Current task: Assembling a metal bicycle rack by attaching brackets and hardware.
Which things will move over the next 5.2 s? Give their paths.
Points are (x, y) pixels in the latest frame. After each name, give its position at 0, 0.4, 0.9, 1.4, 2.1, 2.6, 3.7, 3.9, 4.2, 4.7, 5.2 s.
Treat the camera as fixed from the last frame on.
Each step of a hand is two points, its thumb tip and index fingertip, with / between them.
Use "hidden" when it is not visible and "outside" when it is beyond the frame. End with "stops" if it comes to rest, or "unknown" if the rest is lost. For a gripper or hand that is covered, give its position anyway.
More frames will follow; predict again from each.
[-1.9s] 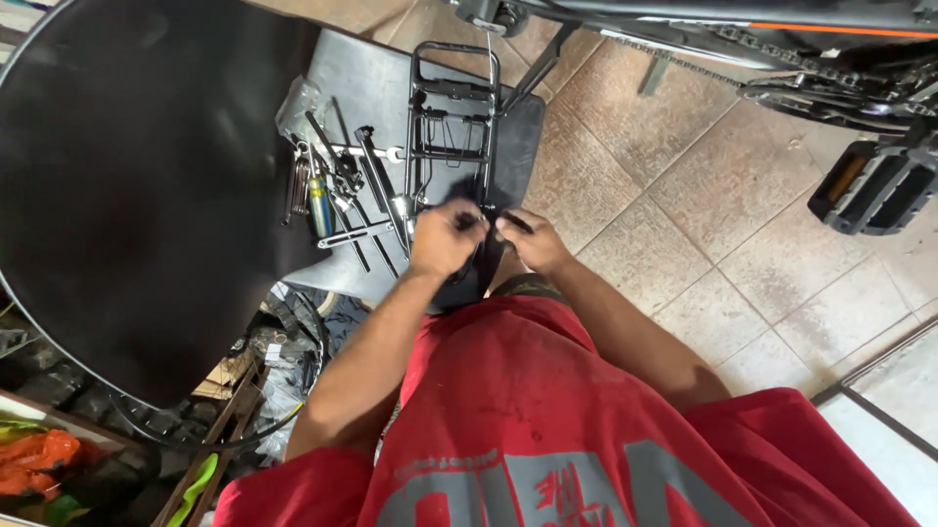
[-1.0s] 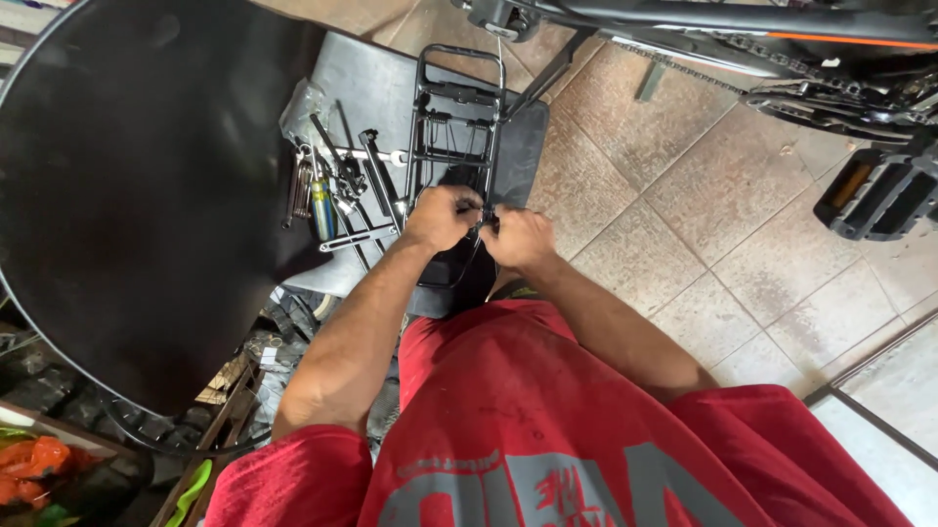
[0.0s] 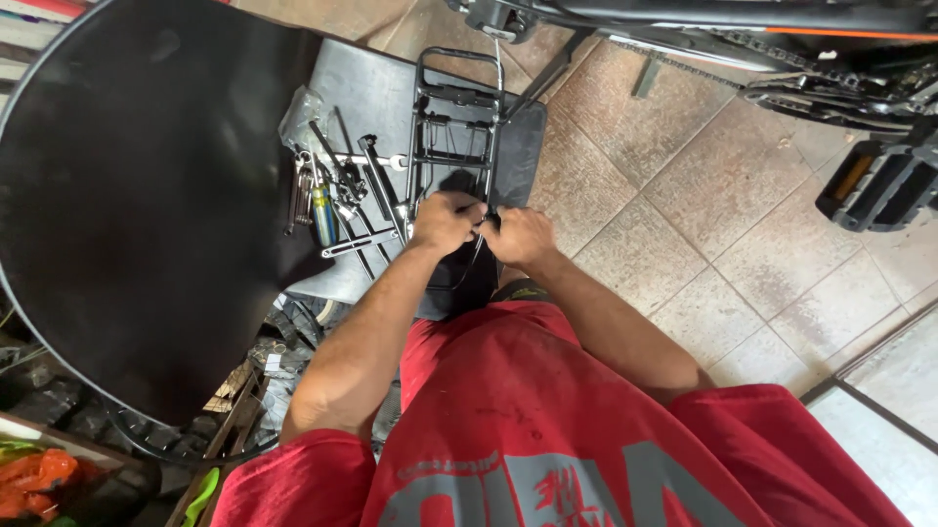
black metal rack support strut: (488, 222) (491, 222) (499, 251) (504, 255) (507, 167) (519, 139) (522, 122) (528, 116) (528, 120) (540, 122) (539, 125)
left hand: (488, 208)/(487, 208) (485, 218)/(487, 196) (486, 204)/(482, 190) (487, 207)/(484, 195) (510, 212)/(503, 183) (532, 196)/(527, 176) (531, 200)/(533, 188) (531, 198)/(535, 184) (534, 205)/(522, 188) (542, 209)/(531, 185) (541, 218)/(536, 180)
right hand: (484, 220)/(499, 227) (477, 233)/(499, 229) (478, 228)/(505, 218) (467, 232)/(494, 228) (522, 171)/(514, 173) (552, 188)/(542, 161) (526, 197)/(521, 185) (529, 199)/(523, 186) (531, 198)/(528, 185) (545, 196)/(547, 178) (539, 192)/(541, 178)

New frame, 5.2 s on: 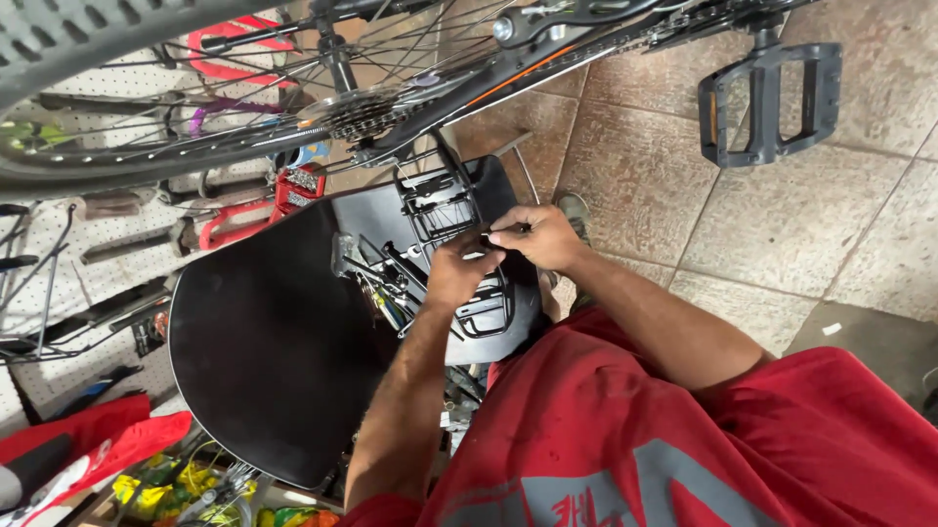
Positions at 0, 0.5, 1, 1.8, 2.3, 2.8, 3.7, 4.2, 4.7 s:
black metal rack support strut: (465, 186) (481, 185) (477, 212) (471, 217) (479, 228) (461, 241) (460, 238) (463, 237) (450, 242)
small black hex key: (514, 228) (515, 239) (510, 244) (513, 243) (507, 251) (500, 260) (494, 247) (492, 246) (477, 253)
left hand: (502, 256)/(489, 226) (478, 191)/(474, 147) (475, 264)/(488, 239) (477, 262)/(471, 250) (499, 269)/(497, 268) (453, 276)/(453, 265) (458, 265)/(456, 249) (461, 256)/(456, 242) (451, 254)/(446, 241)
right hand: (491, 237)/(490, 223) (493, 249)/(492, 238) (493, 255)/(493, 243) (492, 244)/(494, 236) (504, 235)/(508, 234) (476, 264)/(469, 243) (475, 247)/(471, 247) (476, 253)/(472, 245) (457, 251)/(459, 260)

